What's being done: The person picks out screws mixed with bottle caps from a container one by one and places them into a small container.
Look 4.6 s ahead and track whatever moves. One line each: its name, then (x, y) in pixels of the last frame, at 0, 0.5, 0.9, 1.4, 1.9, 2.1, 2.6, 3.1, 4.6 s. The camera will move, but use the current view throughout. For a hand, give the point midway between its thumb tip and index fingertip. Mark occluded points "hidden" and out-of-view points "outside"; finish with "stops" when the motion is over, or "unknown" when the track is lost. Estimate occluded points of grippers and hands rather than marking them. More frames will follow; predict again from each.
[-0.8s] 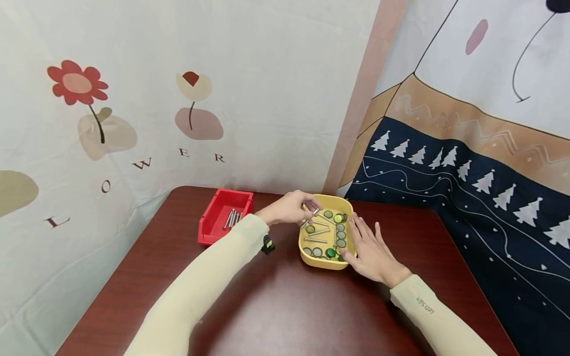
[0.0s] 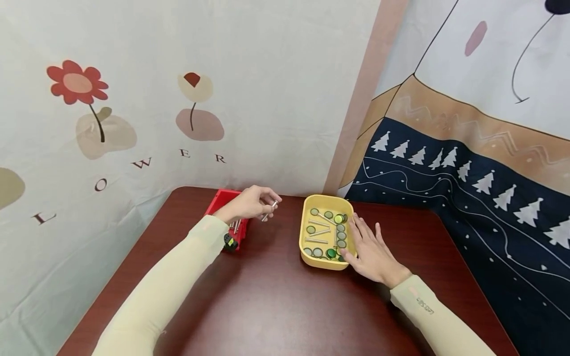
silver screw: (269, 210) (250, 205) (240, 206) (236, 214) (233, 218) (226, 219) stops
left hand: (270, 207) (248, 202) (235, 203) (230, 210) (228, 210) (228, 207) (239, 198) (265, 203) (320, 224)

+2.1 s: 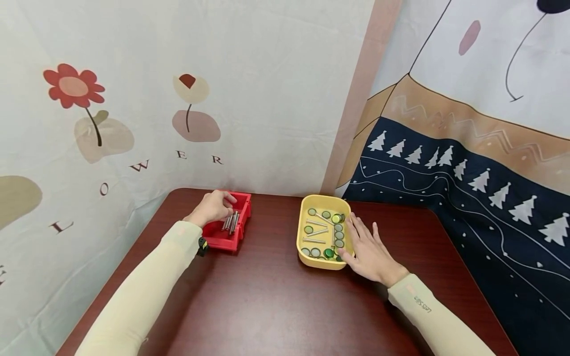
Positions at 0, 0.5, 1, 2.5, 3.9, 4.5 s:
left hand: (225, 208) (237, 199) (262, 204) (318, 224) (312, 224) (317, 222)

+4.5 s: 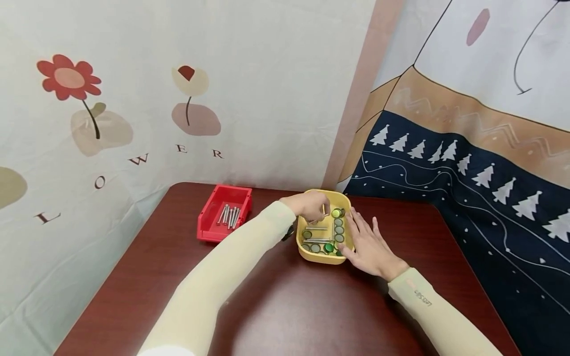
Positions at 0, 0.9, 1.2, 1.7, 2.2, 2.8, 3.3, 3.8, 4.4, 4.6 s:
silver screw: (323, 210) (293, 213) (275, 208) (247, 202) (236, 206) (233, 209) hidden hidden hidden hidden
left hand: (318, 217) (292, 211) (274, 206) (245, 197) (231, 202) (232, 201) (249, 195) (285, 204) (317, 228) (318, 234)

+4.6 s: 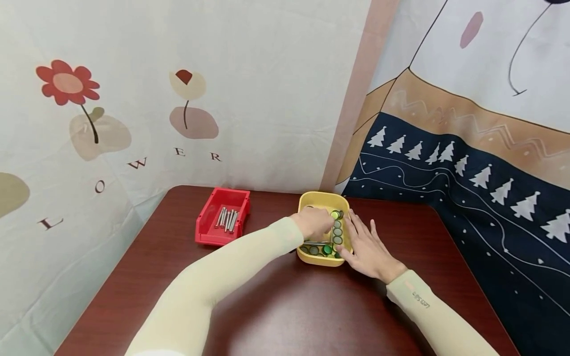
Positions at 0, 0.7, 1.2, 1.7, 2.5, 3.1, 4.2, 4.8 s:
silver screw: (320, 242) hidden hidden hidden (318, 217) (285, 215) (228, 207) (230, 214)
left hand: (316, 236) (320, 240) (319, 237) (316, 234) (313, 223) (282, 215) (224, 207) (225, 213)

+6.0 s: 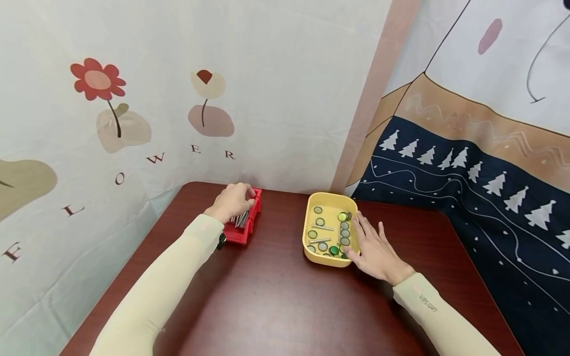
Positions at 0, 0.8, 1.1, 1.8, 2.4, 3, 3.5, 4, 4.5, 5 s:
left hand: (245, 199) (269, 201) (281, 203) (313, 213) (330, 221) (330, 228) (324, 226) (320, 227) (321, 226) (322, 222)

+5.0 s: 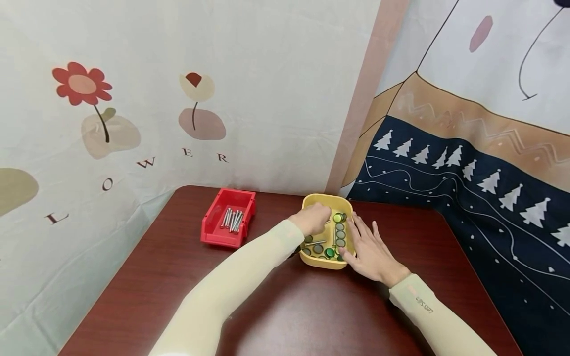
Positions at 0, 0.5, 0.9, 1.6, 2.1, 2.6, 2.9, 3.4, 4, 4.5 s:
silver screw: hidden (325, 221) (316, 221) (295, 217) (275, 211) (258, 207) (250, 205) (240, 206) (239, 213) (239, 213)
left hand: (317, 224) (319, 224) (312, 223) (290, 218) (271, 213) (253, 208) (245, 206) (234, 206) (234, 212) (233, 213)

